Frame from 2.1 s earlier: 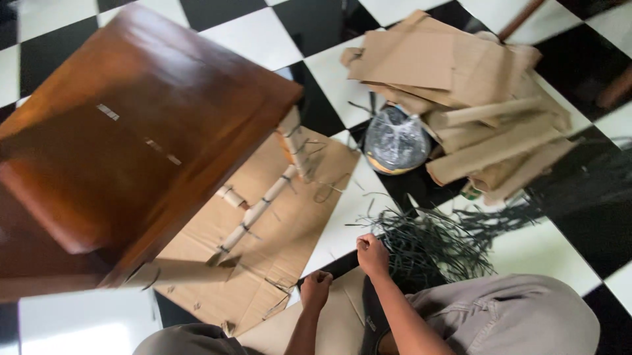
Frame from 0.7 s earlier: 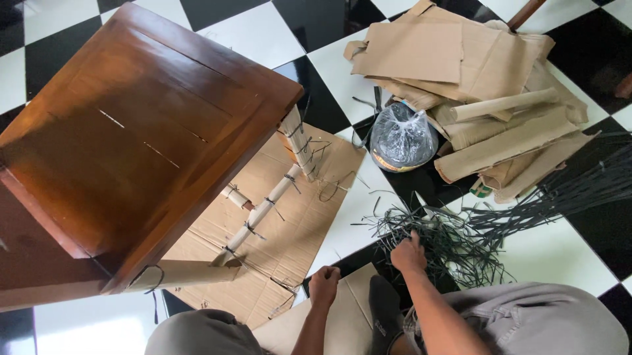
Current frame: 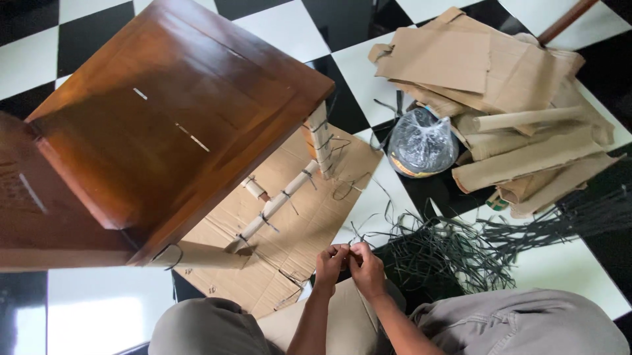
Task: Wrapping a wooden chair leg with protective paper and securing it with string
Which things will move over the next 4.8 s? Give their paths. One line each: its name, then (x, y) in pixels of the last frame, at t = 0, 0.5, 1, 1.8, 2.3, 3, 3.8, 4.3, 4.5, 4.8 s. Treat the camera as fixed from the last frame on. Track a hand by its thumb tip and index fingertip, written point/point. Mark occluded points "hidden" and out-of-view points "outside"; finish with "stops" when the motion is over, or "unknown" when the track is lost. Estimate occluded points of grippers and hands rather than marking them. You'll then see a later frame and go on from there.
short black string: (354, 243) (330, 244) (325, 257) (231, 235) (197, 241) (200, 261) (208, 263) (208, 270) stops
left hand: (345, 248)/(350, 252) (326, 245)/(331, 251) (326, 259)/(331, 263) (205, 262)/(215, 263) (175, 234)/(188, 233) (188, 268)/(193, 271) (206, 261)/(209, 262) (207, 265)/(208, 265) (202, 268)/(203, 266) (194, 268)/(195, 265)
right hand: (350, 257)/(352, 250) (369, 284)/(360, 274) (327, 254)/(326, 255) (222, 219)/(224, 219) (213, 230)/(219, 227) (219, 242)/(225, 243) (215, 275)/(215, 275) (216, 286)/(212, 287) (210, 287)/(211, 291) (214, 283)/(220, 285)

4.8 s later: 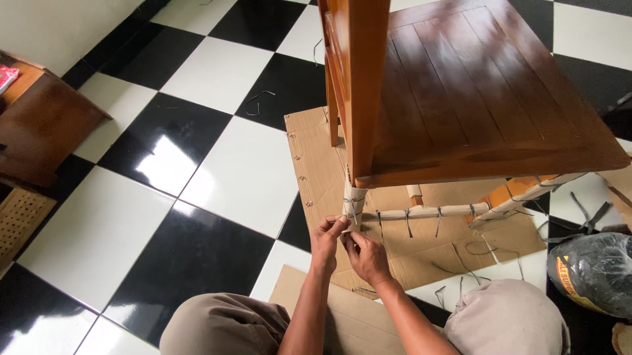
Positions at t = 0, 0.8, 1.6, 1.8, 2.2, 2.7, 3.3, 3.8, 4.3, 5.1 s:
left hand: (346, 218)/(345, 216) (351, 223)/(350, 222) (359, 233)/(355, 229) (354, 233)/(354, 232) (349, 224)/(350, 228) (350, 226)/(351, 228) (347, 226)/(347, 232) (342, 215)/(350, 219) (350, 221)/(350, 222) (348, 225)/(345, 229)
right hand: (347, 241)/(348, 247) (356, 216)/(358, 217) (353, 220)/(354, 220) (356, 224)/(356, 227) (359, 237)/(359, 240) (355, 235)/(358, 228) (357, 230)/(349, 226) (354, 226)/(352, 226) (356, 224)/(356, 221) (355, 229)/(351, 226)

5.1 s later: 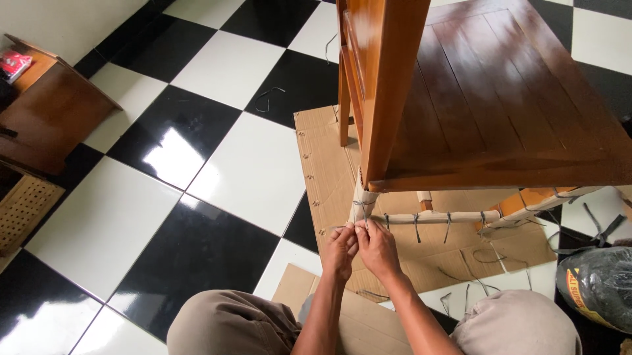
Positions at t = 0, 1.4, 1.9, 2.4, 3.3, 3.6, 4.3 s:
left hand: (351, 226)/(349, 230) (344, 211)/(346, 215) (359, 217)/(359, 220) (353, 214)/(357, 219) (352, 215)/(355, 218) (351, 215)/(355, 220) (355, 219)/(356, 215)

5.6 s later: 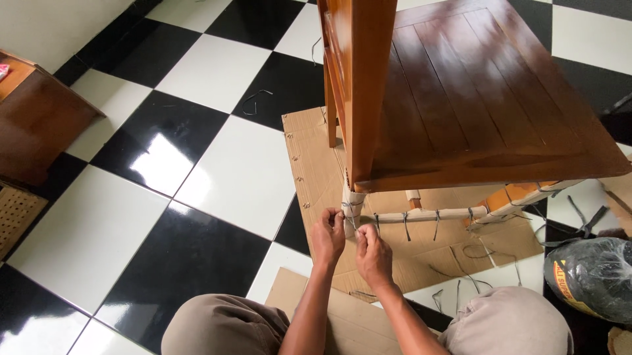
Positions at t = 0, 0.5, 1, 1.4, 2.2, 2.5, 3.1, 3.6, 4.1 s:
short black string: hidden hidden hidden hidden hidden (466, 310) (417, 281) (397, 278) (386, 249)
left hand: (340, 216)/(342, 215) (339, 214)/(340, 216) (356, 239)/(360, 240) (390, 292)/(389, 291) (394, 308)/(391, 306) (397, 307)/(394, 305) (422, 285)/(419, 288) (397, 279)/(396, 283) (357, 260)/(359, 255)
right hand: (359, 234)/(358, 234) (355, 245)/(356, 242) (365, 263)/(367, 264) (394, 299)/(392, 298) (459, 322)/(467, 324) (459, 324)/(460, 319) (423, 303)/(419, 300) (404, 275)/(402, 275) (385, 247)/(382, 248)

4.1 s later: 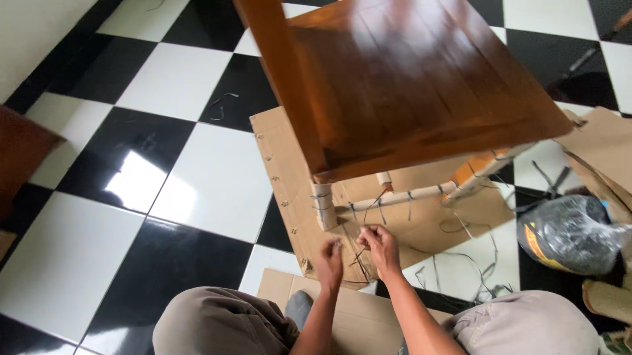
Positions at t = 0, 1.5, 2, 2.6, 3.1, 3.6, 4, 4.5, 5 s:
short black string: (363, 231) (328, 220) (323, 228) (327, 223) (332, 225) (328, 223) stops
left hand: (338, 245)/(340, 240) (317, 220)/(319, 223) (324, 224)/(323, 226) (326, 228)/(325, 230) (326, 233)/(327, 234) (318, 228)/(319, 228) (314, 221)/(316, 226) (323, 223)/(323, 223) (320, 226)/(312, 227)
right hand: (362, 229)/(360, 230) (334, 224)/(333, 225) (322, 240)/(321, 243) (327, 222)/(328, 222) (323, 220)/(324, 220) (326, 228)/(320, 226) (324, 225)/(322, 227) (328, 224)/(327, 223) (327, 229)/(322, 226)

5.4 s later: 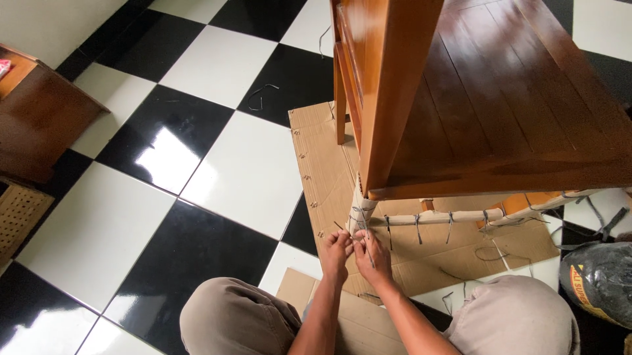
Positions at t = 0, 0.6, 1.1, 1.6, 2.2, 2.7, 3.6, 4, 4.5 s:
left hand: (347, 232)/(345, 233) (343, 218)/(344, 220) (341, 222)/(340, 222) (354, 234)/(350, 236) (356, 238)/(356, 237) (351, 243)/(352, 240) (350, 227)/(351, 232) stops
right hand: (358, 244)/(357, 237) (364, 247)/(357, 240) (364, 252)/(358, 246) (358, 257)/(355, 257) (355, 232)/(355, 237) (355, 235)/(353, 232) (355, 232)/(353, 232) (359, 232)/(360, 233) (357, 234)/(352, 230)

